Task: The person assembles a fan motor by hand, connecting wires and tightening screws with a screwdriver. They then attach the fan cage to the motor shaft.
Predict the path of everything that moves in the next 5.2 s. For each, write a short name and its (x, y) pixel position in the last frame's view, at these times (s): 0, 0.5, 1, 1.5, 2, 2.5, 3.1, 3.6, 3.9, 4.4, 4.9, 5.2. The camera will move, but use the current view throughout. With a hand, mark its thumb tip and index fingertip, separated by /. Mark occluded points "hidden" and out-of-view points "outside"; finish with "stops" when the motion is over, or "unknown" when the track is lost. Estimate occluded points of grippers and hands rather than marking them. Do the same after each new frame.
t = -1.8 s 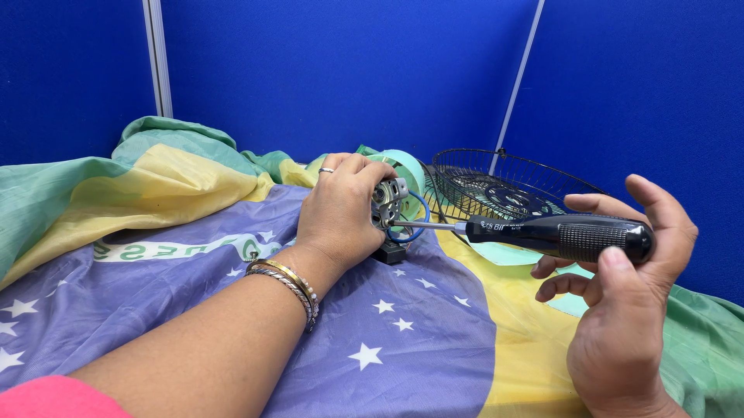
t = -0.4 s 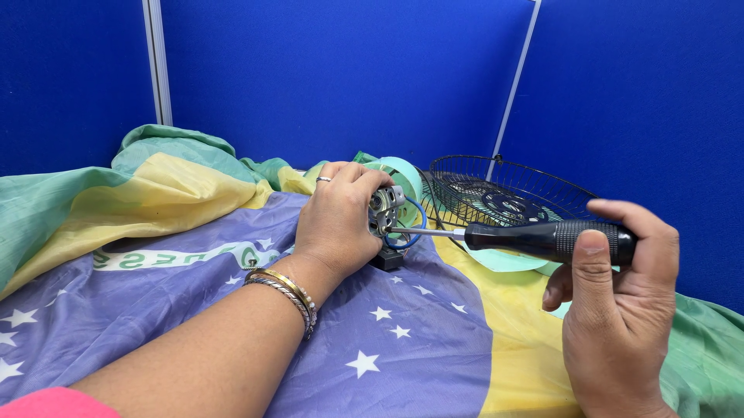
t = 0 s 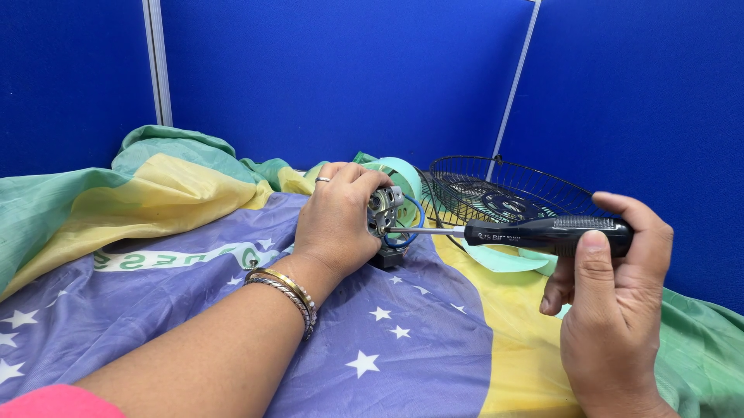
right hand: (594, 237)/(602, 198) (598, 238)/(598, 192) (593, 236)/(601, 205) (590, 250)/(602, 208) (600, 236)/(604, 194) (597, 241)/(604, 199) (598, 235)/(592, 212) (590, 240)/(597, 210) (589, 234)/(592, 225) (588, 233)/(587, 219) (594, 248)/(592, 198) (586, 229)/(581, 223)

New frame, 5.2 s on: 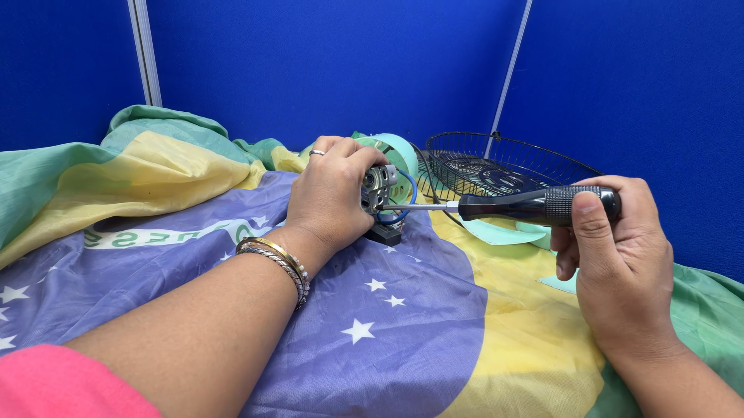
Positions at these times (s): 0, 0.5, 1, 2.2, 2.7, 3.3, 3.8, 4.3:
right hand: (582, 197)/(577, 192) (583, 220)/(586, 168) (570, 207)/(581, 177) (575, 201)/(581, 180) (583, 205)/(598, 177) (572, 210)/(589, 178) (571, 208)/(588, 178) (562, 207)/(580, 183)

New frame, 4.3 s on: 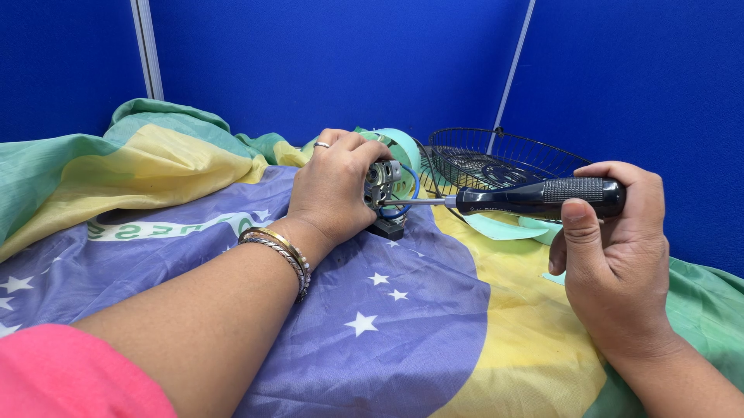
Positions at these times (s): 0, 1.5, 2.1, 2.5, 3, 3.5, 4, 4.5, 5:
black-handled screwdriver: (509, 200) (504, 199) (506, 195) (508, 195) (522, 191) (509, 197) (504, 197) (503, 189) (502, 185)
left hand: (373, 205)/(386, 161) (372, 202)/(385, 153) (374, 203)/(386, 151) (369, 201)/(382, 146) stops
right hand: (568, 202)/(585, 178) (556, 205)/(582, 168) (558, 199)/(586, 162) (550, 200)/(588, 152) (559, 204)/(607, 164) (547, 207)/(592, 164) (537, 209)/(580, 165) (533, 197)/(574, 158) (538, 186)/(572, 150)

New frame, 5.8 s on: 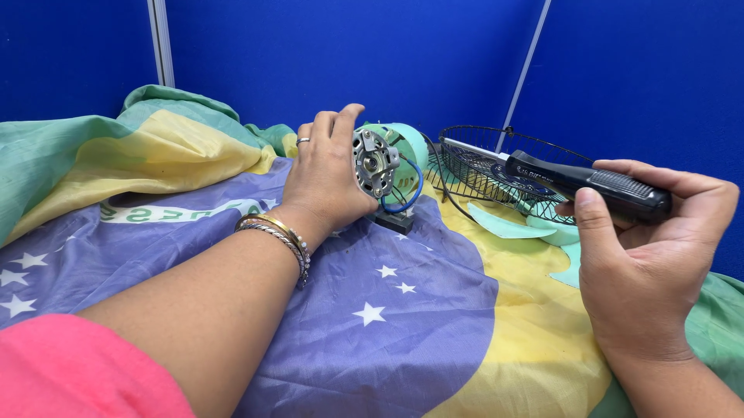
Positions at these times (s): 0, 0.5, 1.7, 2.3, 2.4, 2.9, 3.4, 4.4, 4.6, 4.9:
black-handled screwdriver: (556, 178) (496, 219) (471, 239) stops
metal fan motor with wires: (369, 164) (365, 169) (362, 169) (353, 144) (348, 137) (328, 125) (309, 124) (394, 130) (439, 182) (438, 195)
mint green plastic motor cover: (402, 156) (402, 156) (402, 156) (394, 162) (391, 162) (400, 161) (384, 149) (372, 146) stops
left hand: (370, 202)/(360, 106) (372, 212)/(344, 121) (369, 215)/(355, 129) (371, 181)/(336, 116) (372, 171)/(331, 113) (355, 120)/(306, 109) (272, 84)/(316, 113) (353, 98)/(423, 149) (402, 133)/(454, 196) (396, 146)/(436, 225)
right hand: (582, 195)/(638, 179) (502, 236)/(530, 211) (471, 270)/(475, 243) (470, 267)/(477, 240) (470, 267)/(477, 240) (470, 267)/(478, 241) (470, 266)/(478, 241) (472, 232)/(514, 134) (453, 230)/(473, 112) (433, 248)/(455, 141)

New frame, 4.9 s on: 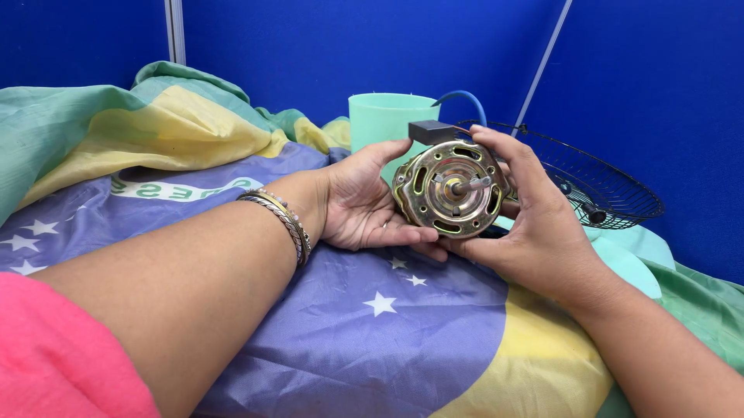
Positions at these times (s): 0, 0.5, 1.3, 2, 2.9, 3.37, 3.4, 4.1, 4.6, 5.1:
metal fan motor with wires: (452, 188) (459, 190) (458, 179) (417, 154) (414, 159) (416, 160) (416, 159) (413, 152) (427, 159) (422, 157)
black wire fan cage: (555, 180) (555, 180) (555, 180) (555, 180) (555, 180) (555, 180) (555, 180) (574, 121) (481, 62) (450, 94)
left hand: (410, 136)/(447, 218) (427, 138)/(412, 146) (454, 233)/(439, 145) (428, 202)/(391, 142) (427, 208)/(390, 144) (429, 206)/(391, 145) (429, 206)/(389, 144) (437, 197)/(383, 137) (435, 209)/(402, 142) (430, 208)/(398, 140)
right hand: (445, 241)/(474, 131) (445, 232)/(489, 149) (461, 199)/(500, 140) (497, 196)/(516, 161) (500, 206)/(529, 158) (572, 246)/(595, 196) (571, 248)/(589, 201) (583, 194)/(575, 185) (560, 171)/(558, 148) (546, 198)/(539, 169)

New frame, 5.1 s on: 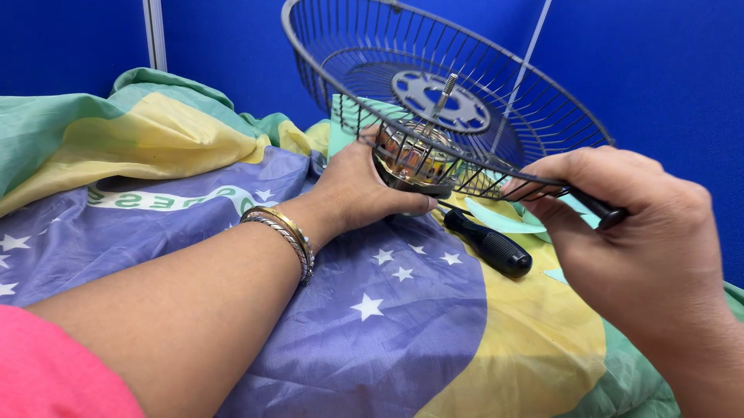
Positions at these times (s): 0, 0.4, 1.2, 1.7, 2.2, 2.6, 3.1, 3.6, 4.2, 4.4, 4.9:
black wire fan cage: (443, 96) (427, 136) (426, 140) (425, 140) (420, 143) (410, 146) stops
left hand: (425, 208)/(392, 141) (427, 211)/(411, 138) (425, 215)/(407, 138) (425, 213)/(403, 133) (428, 217)/(408, 138) (431, 221)/(411, 142) (429, 219)/(409, 143) (429, 224)/(415, 149) (429, 222)/(410, 136) (428, 223)/(407, 135) (429, 223)/(404, 141)
right hand: (538, 197)/(531, 169) (520, 224)/(517, 202) (520, 241)/(507, 215) (522, 240)/(505, 217) (535, 237)/(515, 219) (511, 247)/(495, 230) (502, 262)/(483, 240) (494, 267)/(476, 247) (498, 260)/(478, 237) stops

